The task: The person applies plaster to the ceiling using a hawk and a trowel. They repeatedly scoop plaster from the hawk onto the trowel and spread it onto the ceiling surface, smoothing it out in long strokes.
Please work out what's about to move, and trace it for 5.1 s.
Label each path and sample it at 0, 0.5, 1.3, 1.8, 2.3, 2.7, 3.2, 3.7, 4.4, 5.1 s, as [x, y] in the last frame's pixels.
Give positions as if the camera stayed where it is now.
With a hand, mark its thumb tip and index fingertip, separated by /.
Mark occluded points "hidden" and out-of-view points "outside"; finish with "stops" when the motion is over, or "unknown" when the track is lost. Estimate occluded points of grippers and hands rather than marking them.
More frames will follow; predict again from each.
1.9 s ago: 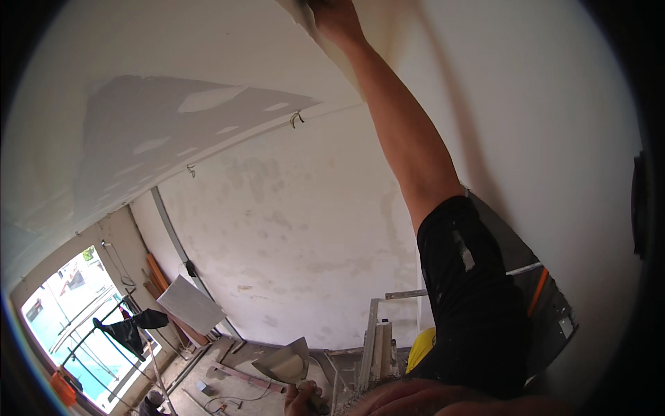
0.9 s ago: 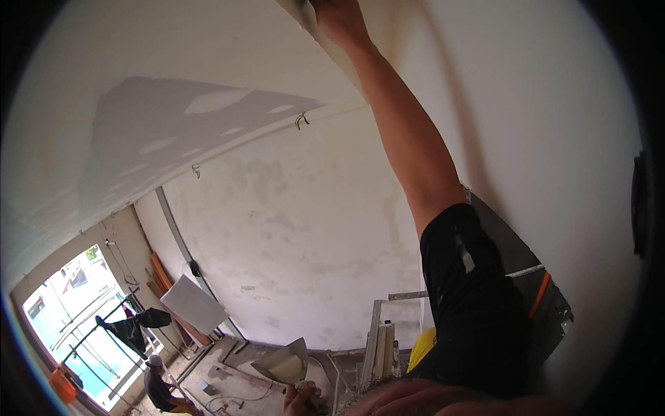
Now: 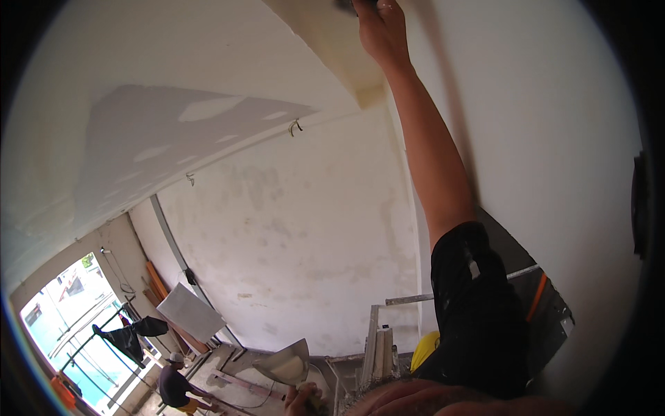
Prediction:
wide putty knife with yellow handle: [290, 373] [292, 372] [287, 375] [288, 380] [287, 378] [290, 377] [289, 378] [287, 378] [302, 365] [308, 347]
flat rectangular metal plastering scraper: [350, 4] [338, 28] [325, 29] [317, 34] [347, 38] [355, 32] [343, 43] [357, 66] [379, 108] [320, 318]
left hand: [306, 388]/[315, 388] [307, 385]/[316, 387] [303, 386]/[312, 386] [302, 388]/[312, 390] [302, 389]/[308, 388] [304, 388]/[314, 388] [302, 388]/[311, 386] [299, 389]/[312, 390] [306, 378]/[316, 375] [304, 361]/[313, 345]
right hand: outside [343, 24]/[339, 15] [329, 19]/[326, 11] [325, 38]/[320, 27] [351, 42]/[345, 29] [359, 21]/[354, 13] [347, 36]/[344, 28] [337, 35]/[334, 26] [385, 127]/[385, 122] [325, 318]/[313, 316]

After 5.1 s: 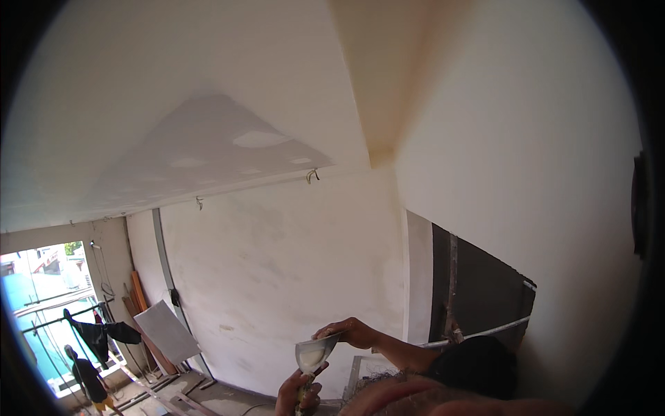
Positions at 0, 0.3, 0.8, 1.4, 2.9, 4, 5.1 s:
wide putty knife with yellow handle: [310, 364] [298, 366] [264, 374] [272, 379] [274, 381] [275, 381] [280, 381]
flat rectangular metal plastering scraper: [325, 338] [311, 341] [324, 280] outside outside outside outside
left hand: [305, 375]/[313, 364] [290, 380]/[299, 364] [265, 387]/[264, 367] [272, 396]/[274, 375] [272, 400]/[272, 377] [275, 400]/[275, 377] [278, 397]/[277, 375]
right hand: [329, 338]/[319, 335] [322, 336]/[311, 334] [336, 291]/[334, 274] outside outside outside outside

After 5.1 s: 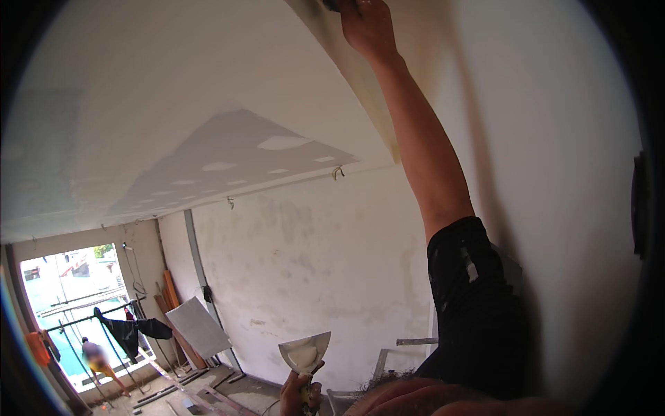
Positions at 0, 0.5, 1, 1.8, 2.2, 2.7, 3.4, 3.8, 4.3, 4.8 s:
flat rectangular metal plastering scraper: [332, 4] [335, 6] [334, 6] [332, 6] [323, 8] [312, 12] outside outside outside outside
right hand: outside outside outside outside outside [319, 5]/outside outside outside outside outside

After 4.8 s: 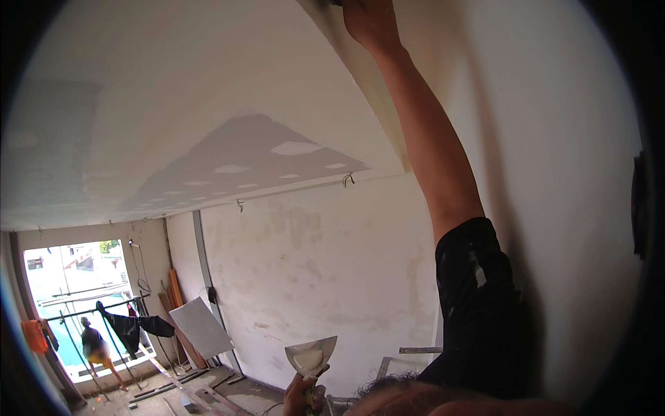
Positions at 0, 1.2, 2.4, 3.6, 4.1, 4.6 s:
flat rectangular metal plastering scraper: [336, 2] outside outside outside outside outside

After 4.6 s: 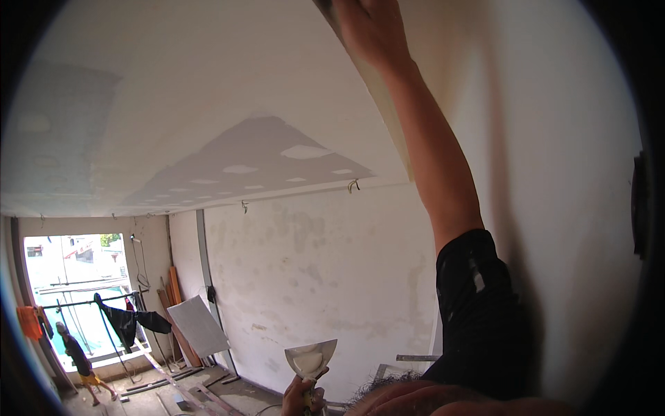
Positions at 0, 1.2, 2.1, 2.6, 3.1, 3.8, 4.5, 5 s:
flat rectangular metal plastering scraper: [325, 5] [361, 19] [341, 23] [397, 35] [369, 32] [348, 45] [372, 52] [365, 57]
right hand: outside [369, 7]/outside [353, 15]/outside [398, 34]/[391, 19] [372, 18]/[370, 7] [354, 41]/[345, 17] [377, 37]/[374, 23] [372, 37]/[369, 24]

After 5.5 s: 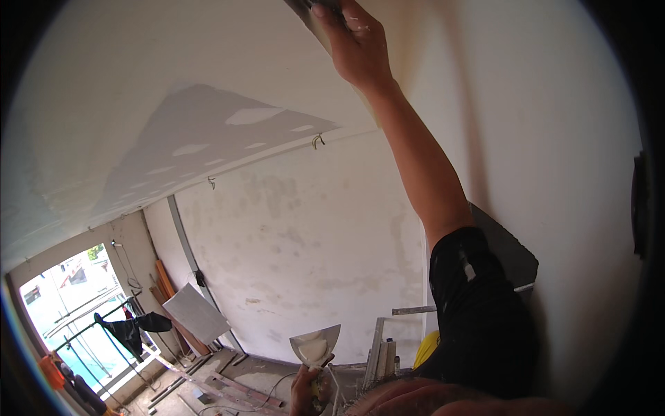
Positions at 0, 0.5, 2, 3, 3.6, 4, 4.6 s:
flat rectangular metal plastering scraper: [309, 10] outside outside [343, 13] [338, 17] [340, 17] [333, 17]
right hand: [318, 7]/outside outside outside [352, 2]/outside [345, 2]/outside [343, 2]/outside [337, 2]/outside

